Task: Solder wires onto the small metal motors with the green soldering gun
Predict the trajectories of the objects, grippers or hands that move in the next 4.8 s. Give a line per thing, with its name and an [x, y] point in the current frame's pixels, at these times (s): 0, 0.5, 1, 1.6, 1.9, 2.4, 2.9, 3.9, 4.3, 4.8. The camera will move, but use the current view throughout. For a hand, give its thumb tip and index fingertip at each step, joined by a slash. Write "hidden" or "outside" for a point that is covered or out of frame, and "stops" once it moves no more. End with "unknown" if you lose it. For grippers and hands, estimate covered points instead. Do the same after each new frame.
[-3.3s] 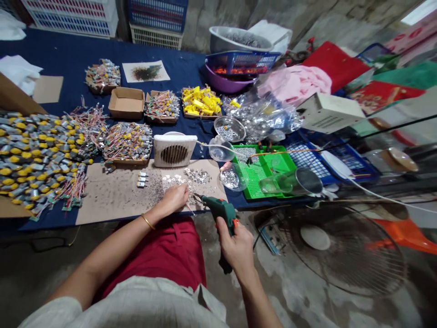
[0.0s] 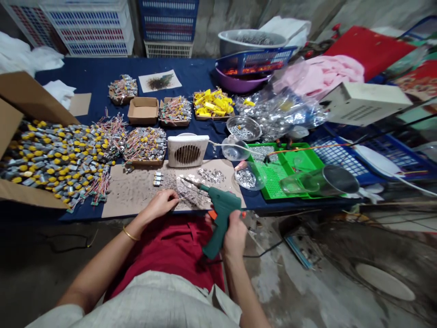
green soldering gun: [223, 206] hidden hidden [224, 208] [227, 208] [233, 207] [235, 214] [216, 210] stops
small circuit board with thin wires: hidden hidden hidden [181, 189] [186, 189] [190, 188] [187, 192] stops
left hand: [177, 199]/[177, 203] [179, 199]/[179, 198] [174, 191]/[176, 194] [179, 193]/[179, 195] [184, 193]/[185, 192] [187, 194]/[189, 191] [186, 194]/[186, 195] [181, 194]/[183, 197] stops

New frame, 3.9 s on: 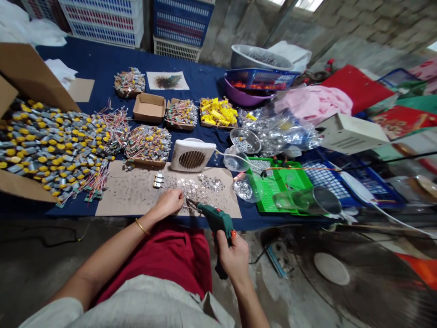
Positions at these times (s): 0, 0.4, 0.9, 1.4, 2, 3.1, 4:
green soldering gun: [218, 220] [216, 218] [219, 221] [230, 224] [230, 224] [226, 212] [214, 212]
left hand: [181, 198]/[182, 201] [181, 198]/[182, 200] [181, 199]/[181, 201] [181, 199]/[181, 201] [181, 199]/[181, 201] [146, 189]/[148, 183] [148, 202]/[149, 201]
right hand: [217, 229]/[216, 237] [215, 227]/[213, 232] [217, 231]/[215, 234] [229, 234]/[224, 240] [230, 234]/[224, 241] [230, 216]/[221, 222] [219, 214]/[208, 220]

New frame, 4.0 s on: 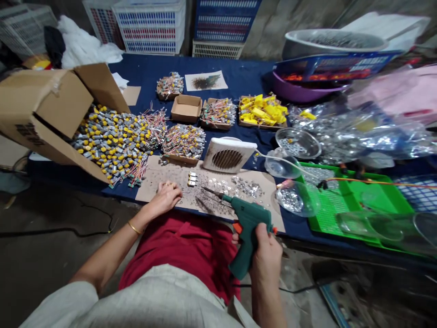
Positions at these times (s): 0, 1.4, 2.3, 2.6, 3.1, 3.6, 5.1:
green soldering gun: [250, 219] [222, 205] [216, 208] [221, 209] [225, 211] [224, 211] [231, 186]
left hand: [179, 198]/[180, 197] [185, 185]/[186, 189] [184, 186]/[186, 188] [184, 186]/[186, 188] [185, 186]/[186, 188] [185, 186]/[186, 188] [186, 182]/[188, 184]
right hand: [257, 221]/[243, 227] [222, 212]/[224, 228] [212, 215]/[212, 216] [215, 217]/[215, 218] [221, 219]/[221, 227] [221, 219]/[219, 223] [231, 191]/[235, 206]

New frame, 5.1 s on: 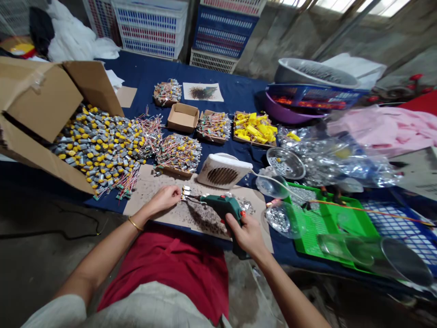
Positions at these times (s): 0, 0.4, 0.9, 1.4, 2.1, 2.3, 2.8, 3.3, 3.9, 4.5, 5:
green soldering gun: [225, 207] [224, 205] [220, 205] [232, 208] [247, 247] [249, 251] [247, 243] [251, 239] [250, 235] [233, 226] [238, 236]
small metal motor with yellow cap: [184, 198] [184, 198] [184, 198] [184, 198] [184, 198] [184, 198] [185, 199] [181, 141] hidden hidden hidden
left hand: [178, 196]/[180, 198] [178, 196]/[180, 198] [178, 196]/[179, 198] [178, 196]/[179, 199] [177, 198]/[178, 198] [174, 200]/[178, 191] [181, 201]/[181, 203] [182, 146]/[179, 147] [139, 156]/[139, 152] [123, 193]/[121, 191] [115, 193]/[115, 191]
right hand: [226, 213]/[228, 228] [224, 211]/[230, 227] [219, 211]/[230, 223] [231, 214]/[238, 230] [248, 255]/[245, 273] [250, 257]/[244, 272] [249, 250]/[240, 258] [252, 245]/[243, 258] [250, 238]/[244, 251] [233, 232]/[236, 251] [238, 241]/[236, 256]

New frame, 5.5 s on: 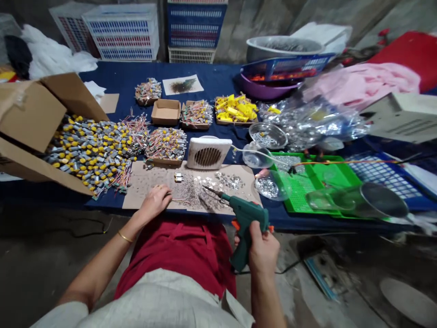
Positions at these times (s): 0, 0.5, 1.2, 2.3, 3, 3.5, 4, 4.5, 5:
green soldering gun: [248, 215] [240, 212] [274, 219] [245, 207] [232, 203] [265, 209] [266, 218] stops
small circuit board with thin wires: [171, 194] [183, 194] [202, 193] [207, 186] stops
left hand: [172, 198]/[174, 195] [181, 198]/[179, 199] [200, 193]/[200, 197] [205, 187]/[205, 190] stops
right hand: [251, 219]/[241, 230] [243, 216]/[237, 228] [277, 225]/[264, 235] [245, 214]/[247, 231] [230, 212]/[230, 204] [263, 214]/[259, 225] [268, 221]/[257, 221] [265, 221]/[254, 220] [265, 222]/[254, 222]

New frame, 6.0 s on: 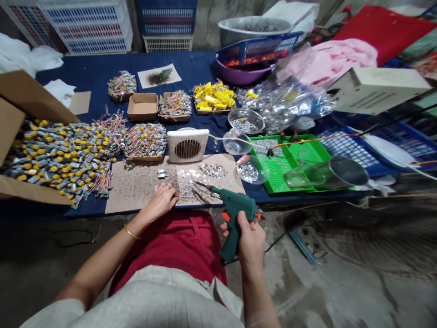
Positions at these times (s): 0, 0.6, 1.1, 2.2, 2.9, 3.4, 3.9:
green soldering gun: [237, 206] [232, 203] hidden [220, 198] [218, 196] stops
small circuit board with thin wires: hidden [178, 194] [177, 185] [187, 181] stops
left hand: [178, 197]/[177, 198] [175, 194]/[175, 197] [173, 189]/[178, 188] [184, 182]/[185, 185] stops
right hand: [239, 210]/[230, 215] [234, 205]/[223, 207] unknown

